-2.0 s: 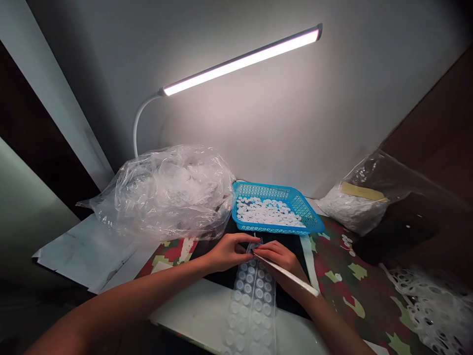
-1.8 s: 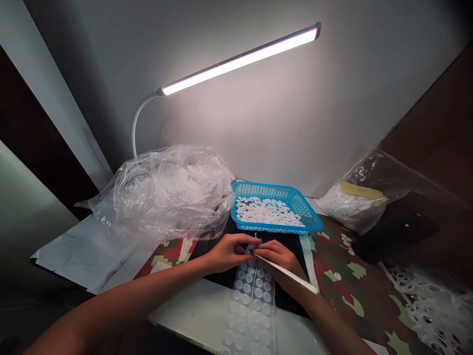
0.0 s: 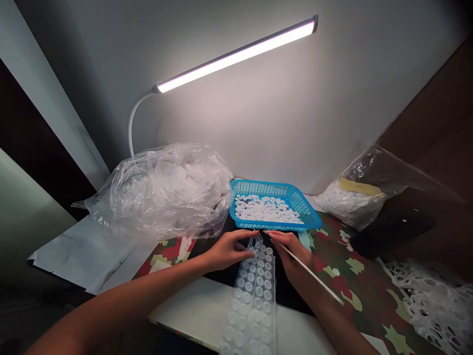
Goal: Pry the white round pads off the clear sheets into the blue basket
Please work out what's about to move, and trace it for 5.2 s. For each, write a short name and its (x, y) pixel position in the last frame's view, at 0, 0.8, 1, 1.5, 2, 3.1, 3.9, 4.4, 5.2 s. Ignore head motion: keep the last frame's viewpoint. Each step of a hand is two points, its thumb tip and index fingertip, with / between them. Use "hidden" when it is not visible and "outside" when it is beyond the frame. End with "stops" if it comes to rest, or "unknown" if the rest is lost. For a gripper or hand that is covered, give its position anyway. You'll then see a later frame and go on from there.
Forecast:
thin white stick tool: (309, 271) (298, 262) (300, 261) (296, 264) (289, 267) (340, 252) (306, 243) (304, 243) (319, 246)
right hand: (278, 241)/(271, 236) (266, 251)/(260, 248) (267, 250)/(262, 246) (263, 253)/(259, 253) (261, 254)/(255, 254) (300, 230)/(295, 225) (276, 244)/(272, 246) (274, 249)/(268, 248) (280, 239)/(276, 237)

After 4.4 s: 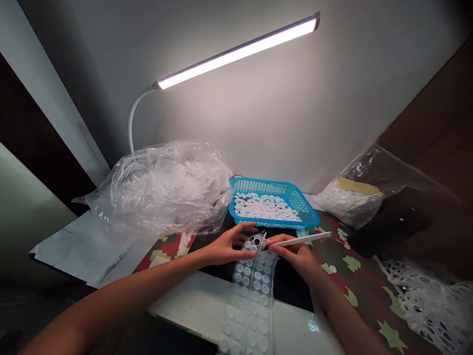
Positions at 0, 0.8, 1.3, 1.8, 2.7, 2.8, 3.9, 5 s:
thin white stick tool: (302, 240) (316, 242) (312, 246) (306, 252) (295, 263) (293, 264) (286, 263) (302, 275)
left hand: (255, 257)/(259, 225) (257, 244)/(250, 231) (257, 251)/(260, 235) (256, 249)/(260, 240) (258, 254)/(261, 239) (259, 256)/(261, 240) (253, 260)/(263, 241) (253, 252)/(251, 225)
right hand: (272, 246)/(266, 245) (279, 235)/(274, 234) (274, 238)/(270, 238) (270, 246)/(265, 244) (264, 253)/(256, 252) (261, 254)/(254, 254) (256, 255)/(251, 257) (269, 246)/(259, 237)

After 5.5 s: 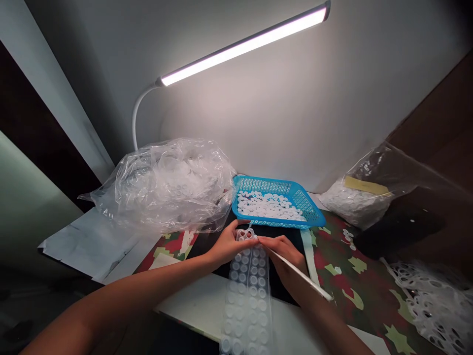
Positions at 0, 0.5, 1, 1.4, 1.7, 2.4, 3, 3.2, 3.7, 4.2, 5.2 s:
thin white stick tool: (299, 272) (296, 287) (319, 270) (325, 264) (355, 261) (333, 246) (296, 258) (293, 259) (290, 262) (291, 263) (297, 272)
left hand: (259, 241)/(251, 223) (260, 246)/(253, 231) (258, 249)/(253, 252) (256, 246)/(254, 251) (254, 246)/(251, 251) (258, 244)/(254, 249) (254, 240)/(247, 248) (255, 240)/(248, 248) (255, 240)/(247, 247) (255, 238)/(247, 245) (260, 238)/(256, 240)
right hand: (267, 249)/(256, 240) (268, 248)/(257, 239) (282, 240)/(274, 232) (285, 238)/(277, 231) (306, 231)/(302, 222) (300, 226)/(296, 221) (264, 246)/(262, 246) (263, 246)/(261, 246) (260, 248)/(257, 249) (262, 245)/(260, 246) (265, 247)/(259, 243)

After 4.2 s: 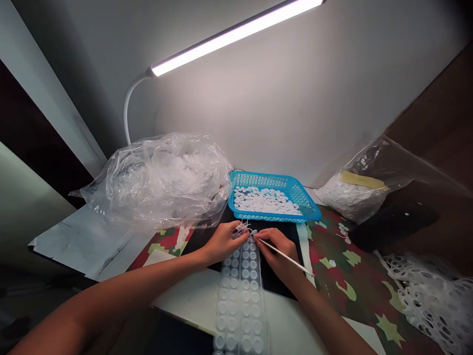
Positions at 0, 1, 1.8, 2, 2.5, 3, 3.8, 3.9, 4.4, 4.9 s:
thin white stick tool: (286, 257) (291, 266) (326, 247) (319, 241) (306, 259) (286, 269) (276, 271) (280, 273) stops
left hand: (250, 234)/(242, 240) (255, 234)/(252, 236) (255, 236)/(251, 237) (255, 237)/(253, 234) (251, 231)/(247, 234) (251, 231)/(248, 233) (253, 233)/(249, 233) (251, 230)/(247, 231) (249, 228)/(241, 220) (249, 229)/(247, 228)
right hand: (257, 240)/(255, 242) (260, 242)/(254, 238) (296, 220)/(295, 217) (294, 218)/(292, 215) (272, 234)/(273, 232) (257, 248)/(253, 249) (253, 247)/(249, 250) (255, 247)/(249, 248) (257, 245)/(257, 243) (255, 249)/(252, 247)

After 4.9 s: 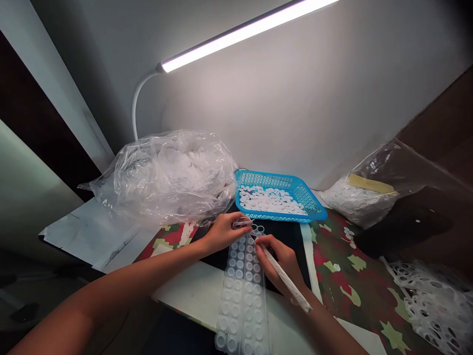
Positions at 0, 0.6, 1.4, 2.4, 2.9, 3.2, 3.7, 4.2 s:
thin white stick tool: (285, 277) (277, 280) (274, 279) (283, 277) (287, 277) (290, 274) (298, 266) (286, 264)
left hand: (253, 229)/(251, 228) (253, 228)/(252, 224) (256, 234)/(256, 228) (252, 235)/(250, 221) (248, 237)/(249, 225) (245, 238)/(248, 226) (246, 237)/(248, 232) (251, 231)/(251, 232)
right hand: (259, 248)/(256, 247) (257, 247)/(254, 245) (257, 246)/(253, 249) (262, 244)/(256, 238) (266, 243)/(260, 238) (268, 242)/(263, 236) (273, 239)/(270, 234) (261, 243)/(259, 243)

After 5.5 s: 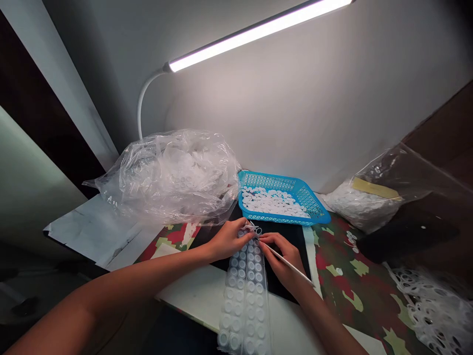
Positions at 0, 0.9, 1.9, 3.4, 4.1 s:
thin white stick tool: (289, 264) (284, 268) (282, 267) (281, 270) (288, 265)
left hand: (256, 233)/(252, 236) (255, 228)/(252, 231) (255, 231)/(245, 227) (254, 229)/(245, 225) (252, 230)/(247, 222)

